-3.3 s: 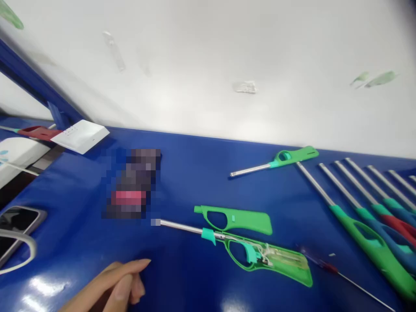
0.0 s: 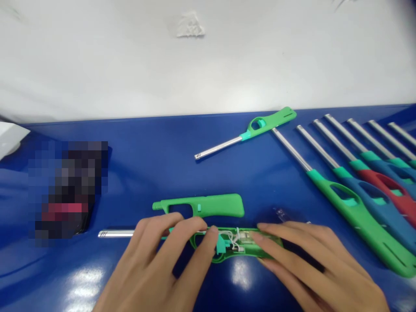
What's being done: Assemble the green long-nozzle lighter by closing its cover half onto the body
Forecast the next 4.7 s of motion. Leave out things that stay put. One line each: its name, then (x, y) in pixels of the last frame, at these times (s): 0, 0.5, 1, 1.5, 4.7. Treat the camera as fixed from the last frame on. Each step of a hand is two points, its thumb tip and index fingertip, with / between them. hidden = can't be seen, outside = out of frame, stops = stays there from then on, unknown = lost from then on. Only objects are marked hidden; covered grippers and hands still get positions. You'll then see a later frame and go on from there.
green long-nozzle lighter body: (218, 242) (224, 242) (227, 239) (231, 236) (215, 251)
left hand: (190, 245)/(214, 234) (210, 228)/(213, 236) (221, 231)/(212, 238) (223, 231)/(212, 243) (127, 283)/(137, 270)
right hand: (278, 259)/(257, 239) (282, 256)/(266, 227) (280, 254)/(263, 231) (281, 249)/(267, 220) (297, 246)/(278, 242)

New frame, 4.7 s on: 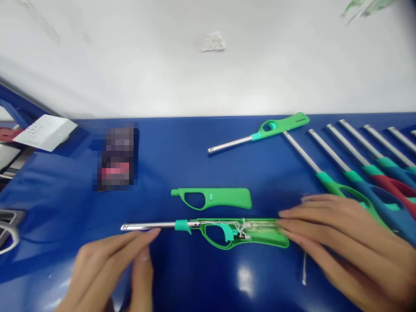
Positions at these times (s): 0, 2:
left hand: (151, 249)/(160, 237) (178, 230)/(183, 220)
right hand: (299, 234)/(281, 227) (262, 236)/(259, 226)

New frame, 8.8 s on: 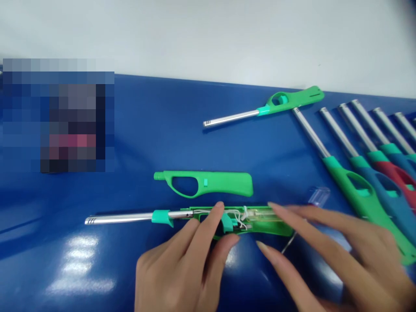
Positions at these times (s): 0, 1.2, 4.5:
green long-nozzle lighter body: (224, 221) (240, 219) (242, 234)
left hand: (226, 231)/(220, 203) (206, 218)/(213, 222) (170, 202)/(190, 187)

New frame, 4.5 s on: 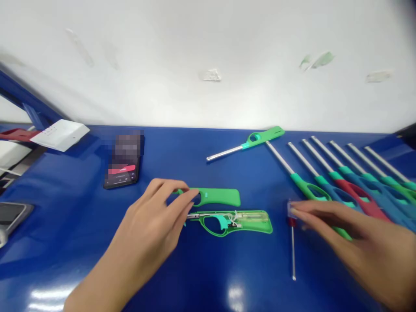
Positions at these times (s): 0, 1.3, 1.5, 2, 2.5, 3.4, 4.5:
green long-nozzle lighter body: (220, 222) (220, 222) (237, 227) (227, 228) (228, 227) stops
green lighter cover half: (208, 196) (242, 210) (242, 214) (236, 219) stops
left hand: (184, 203)/(196, 194) (227, 213)/(233, 204) (235, 223)/(238, 211) (228, 226)/(234, 211) (227, 226)/(234, 210) (230, 225)/(236, 209) (226, 225)/(236, 206)

